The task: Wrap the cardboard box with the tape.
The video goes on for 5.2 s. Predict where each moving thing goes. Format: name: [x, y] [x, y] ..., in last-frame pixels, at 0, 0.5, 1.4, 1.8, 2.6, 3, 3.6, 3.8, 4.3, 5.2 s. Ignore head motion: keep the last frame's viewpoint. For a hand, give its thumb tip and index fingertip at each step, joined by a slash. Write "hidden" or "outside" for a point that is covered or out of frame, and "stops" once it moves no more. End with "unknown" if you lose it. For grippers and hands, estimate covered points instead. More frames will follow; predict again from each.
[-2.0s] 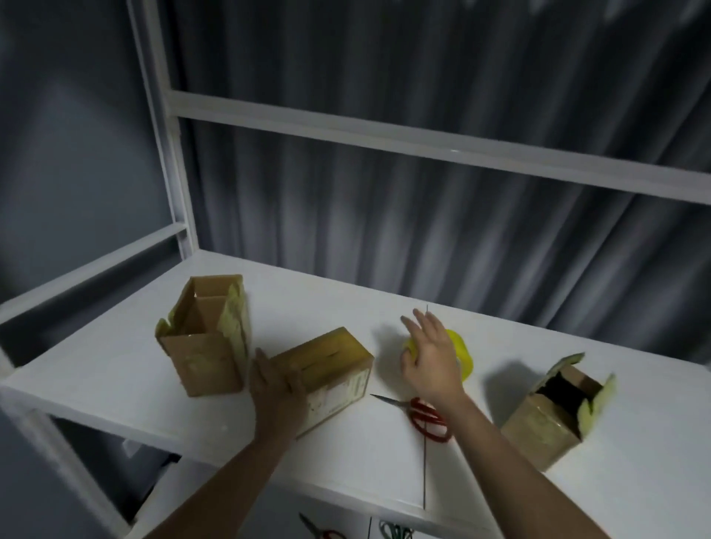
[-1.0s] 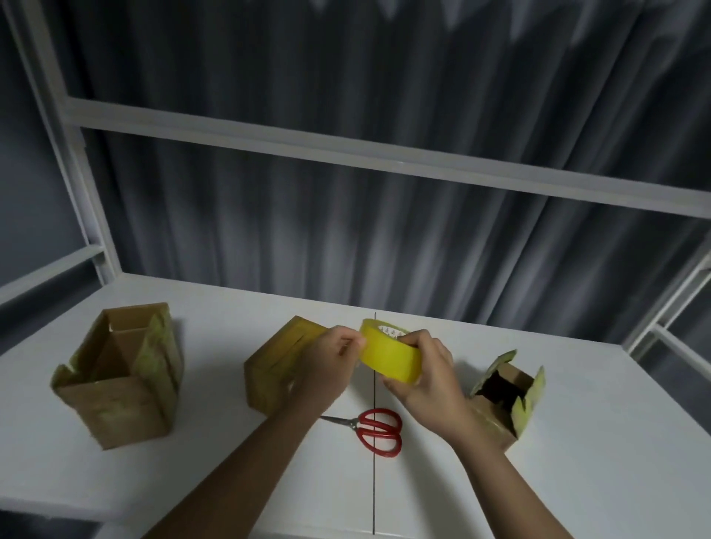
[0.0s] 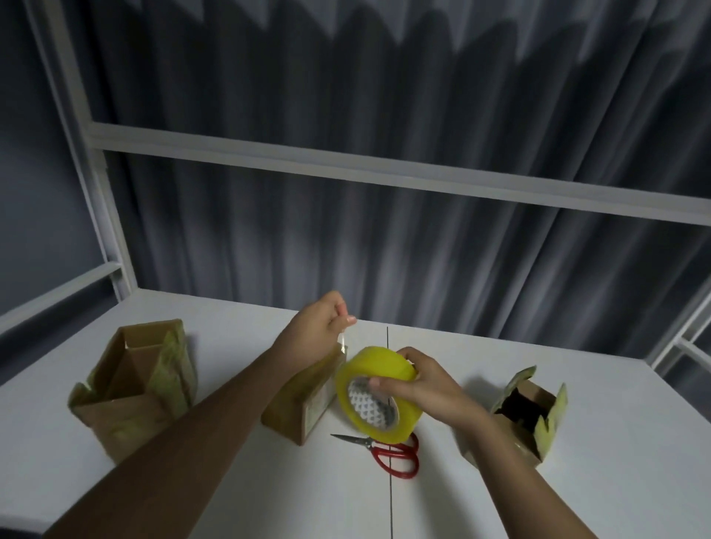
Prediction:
closed cardboard box: [304, 395] [304, 395] [304, 395] [304, 395] [303, 380] [295, 379] [281, 422] [280, 412] [285, 406] [270, 422]
yellow tape roll: [379, 395] [382, 423] [349, 421] [348, 427] [348, 427] [342, 401] [294, 382] [367, 399] [371, 407] [305, 375]
left hand: [352, 312]/[342, 319] [289, 321]/[280, 330] [270, 343]/[258, 345] [275, 362]/[269, 367] [321, 407]/[313, 361] [309, 404]/[288, 348] [285, 426]/[272, 372] [284, 438]/[271, 383] [329, 439]/[303, 375] [287, 419]/[268, 371]
right hand: [367, 384]/[383, 368] [345, 368]/[380, 397] [324, 375]/[347, 395] [319, 382]/[346, 389] [320, 384]/[347, 396] [342, 378]/[346, 383] [256, 357]/[281, 361] [318, 396]/[348, 383] [321, 402]/[339, 383] [260, 356]/[284, 360]

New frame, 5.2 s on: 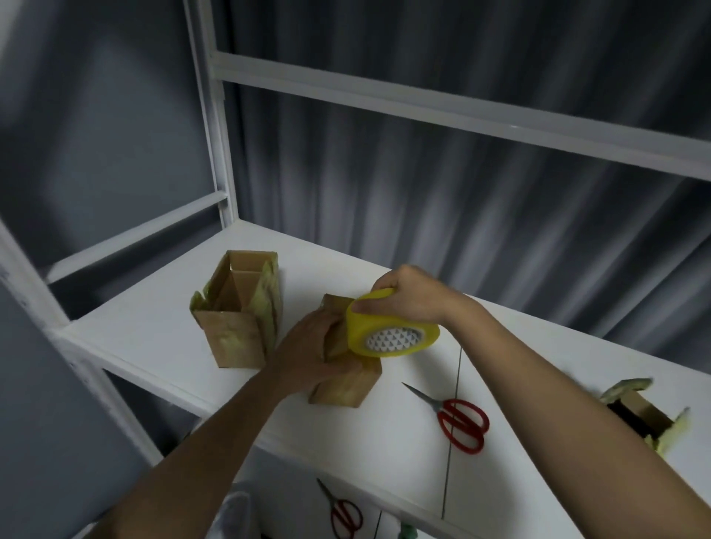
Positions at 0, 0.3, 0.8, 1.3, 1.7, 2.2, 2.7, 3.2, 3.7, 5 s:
closed cardboard box: [347, 361] [339, 353] [337, 351] [354, 347] [335, 358] [343, 350] [348, 347] [352, 355] [345, 352] [368, 322]
yellow tape roll: [392, 327] [427, 375] [416, 367] [411, 331] [380, 330] [421, 368] [440, 348] [408, 325] [431, 373] [466, 352]
left hand: [364, 362]/[349, 315] [351, 371]/[336, 323] [371, 367]/[334, 308] [357, 353]/[345, 307] [349, 376]/[335, 325] [372, 370]/[338, 325] [384, 362]/[340, 311] [365, 356]/[360, 309] [360, 370]/[352, 324] [401, 350]/[374, 287]
right hand: [351, 299]/[370, 308] [375, 356]/[403, 352] [397, 344]/[409, 342] [383, 295]/[394, 305] [352, 299]/[375, 314] [376, 358]/[405, 340] [415, 323]/[435, 330] [377, 297]/[383, 300] [379, 362]/[403, 353] [462, 351]/[471, 355]

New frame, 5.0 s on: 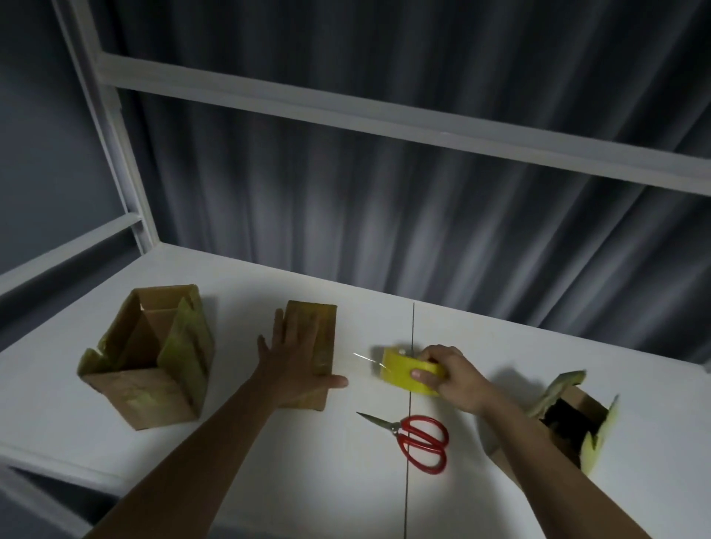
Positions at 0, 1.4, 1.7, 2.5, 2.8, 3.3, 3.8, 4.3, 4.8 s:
closed cardboard box: [309, 352] [321, 349] [322, 348] [301, 345] [300, 341] [293, 335] [293, 342] [314, 352] [298, 374]
red-handled scissors: [412, 438] [417, 426] [421, 391] [413, 410] [414, 418] [426, 439] stops
left hand: [347, 379]/[314, 311] [324, 384]/[291, 338] [323, 382]/[290, 338] [318, 373]/[283, 331] [316, 367]/[276, 325] [301, 358]/[266, 316] [276, 354]/[271, 327] [310, 341]/[288, 329] [284, 356]/[283, 350]
right hand: [410, 372]/[420, 373] [415, 433]/[422, 411] [420, 386]/[406, 341] [445, 489]/[435, 459] [443, 494]/[432, 469] [356, 360]/[358, 356] [371, 330]/[385, 302] [329, 356]/[316, 357] [353, 381]/[359, 372]

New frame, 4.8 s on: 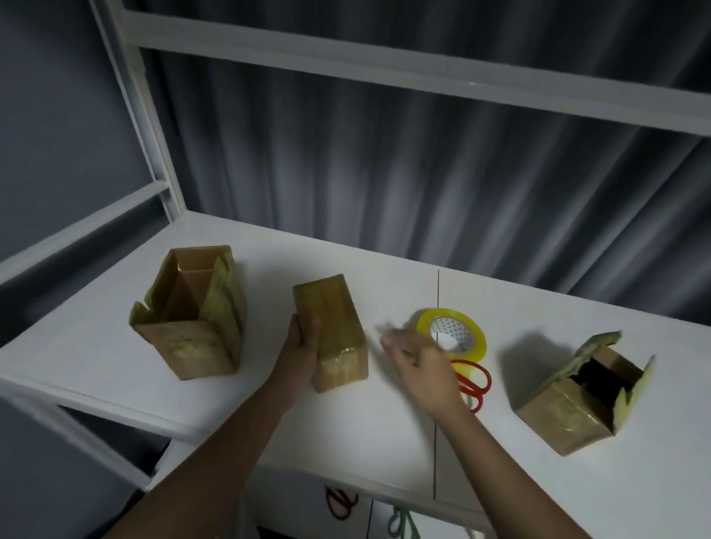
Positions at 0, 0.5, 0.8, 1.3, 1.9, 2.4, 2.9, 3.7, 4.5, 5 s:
yellow tape roll: [450, 338] [450, 339] [448, 343] [450, 343] [461, 327] [456, 317] [428, 317] [389, 279] [385, 289] [382, 292]
red-handled scissors: [464, 381] [450, 385] [463, 417] [469, 417] stops
left hand: [318, 312]/[316, 309] [409, 350]/[437, 329] [406, 355]/[432, 333] [434, 380]/[418, 353] [424, 323]/[419, 324] [427, 284]/[417, 297] [342, 259]/[331, 274] [283, 276]/[282, 288] [295, 291]/[299, 304] [330, 275]/[312, 256]
right hand: [386, 337]/[390, 330] [454, 396]/[447, 382] [485, 441]/[456, 420] [455, 375]/[448, 336] [464, 337]/[464, 313] [452, 319]/[466, 314] [396, 281]/[421, 284] [347, 256]/[364, 249] [342, 268]/[358, 271] [342, 266]/[357, 272]

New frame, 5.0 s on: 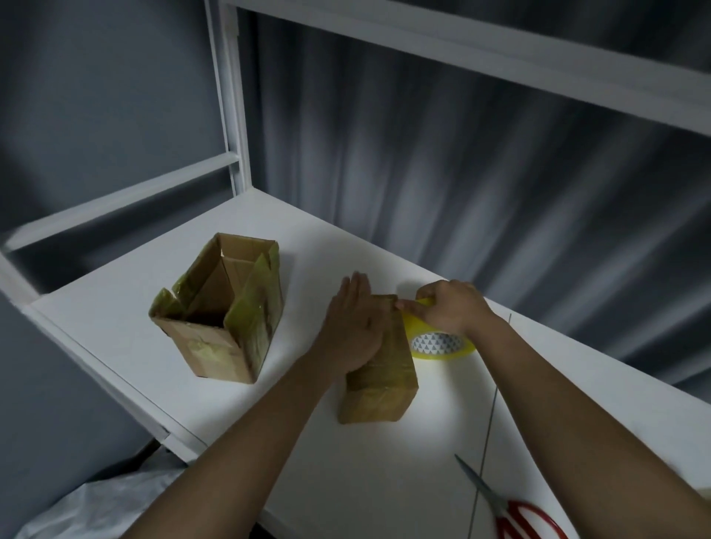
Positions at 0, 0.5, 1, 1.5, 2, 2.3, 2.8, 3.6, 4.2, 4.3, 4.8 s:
closed cardboard box: [379, 360] [378, 372] [410, 415] [383, 426] [382, 426] [382, 429] [382, 434] [406, 448] [394, 467] [393, 469] [394, 462]
yellow tape roll: [438, 332] [448, 332] [464, 341] [487, 365] [470, 398] [497, 402] [483, 414] [502, 382] [539, 434] [521, 455] [509, 449]
left hand: [382, 302]/[365, 272] [415, 344]/[372, 295] [414, 374]/[389, 328] [380, 412]/[358, 356] [383, 387]/[386, 338] [400, 402]/[388, 341] [399, 398]/[395, 346] [417, 406]/[384, 342] [415, 450]/[388, 364] [420, 448]/[394, 361] [447, 454]/[405, 359]
right hand: [398, 293]/[413, 300] [418, 296]/[451, 318] [438, 305]/[438, 303] [419, 343]/[467, 338] [422, 367]/[451, 357] [436, 364]/[464, 348] [437, 383]/[459, 368] [483, 341]/[489, 326] [465, 398]/[501, 390] [455, 421]/[479, 400] [480, 418]/[475, 383]

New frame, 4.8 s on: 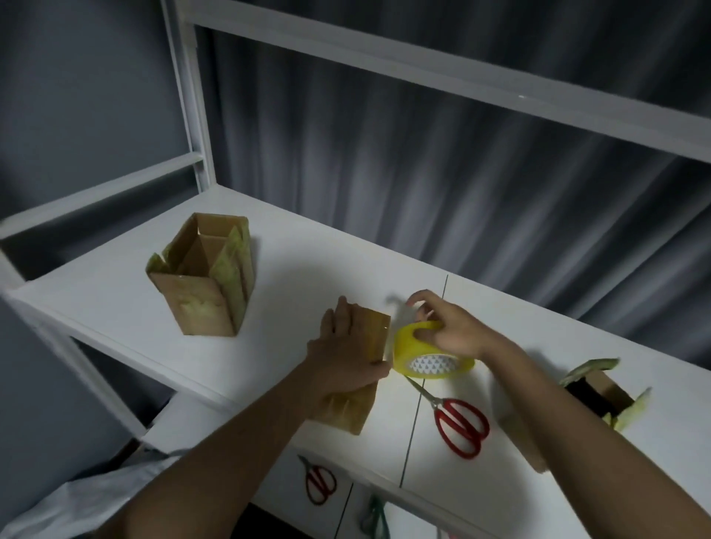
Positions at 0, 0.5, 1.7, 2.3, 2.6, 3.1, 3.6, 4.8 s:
closed cardboard box: [350, 369] [355, 351] [343, 362] [349, 346] [336, 351] [329, 356] [326, 356] [365, 295]
yellow tape roll: [433, 351] [399, 294] [429, 340] [420, 301] [374, 282] [416, 307] [401, 325] [433, 332]
left hand: [388, 359]/[354, 298] [350, 317]/[329, 304] [350, 331]/[355, 296] [366, 316]/[334, 285] [330, 322]/[311, 286] [340, 338]/[315, 287] [350, 323]/[336, 288] [365, 338]/[385, 271]
right hand: [412, 333]/[407, 309] [380, 268]/[384, 252] [381, 324]/[403, 318] [395, 278]/[407, 266] [341, 253]/[344, 240] [367, 304]/[385, 285] [387, 323]/[387, 310] [409, 345]/[429, 344]

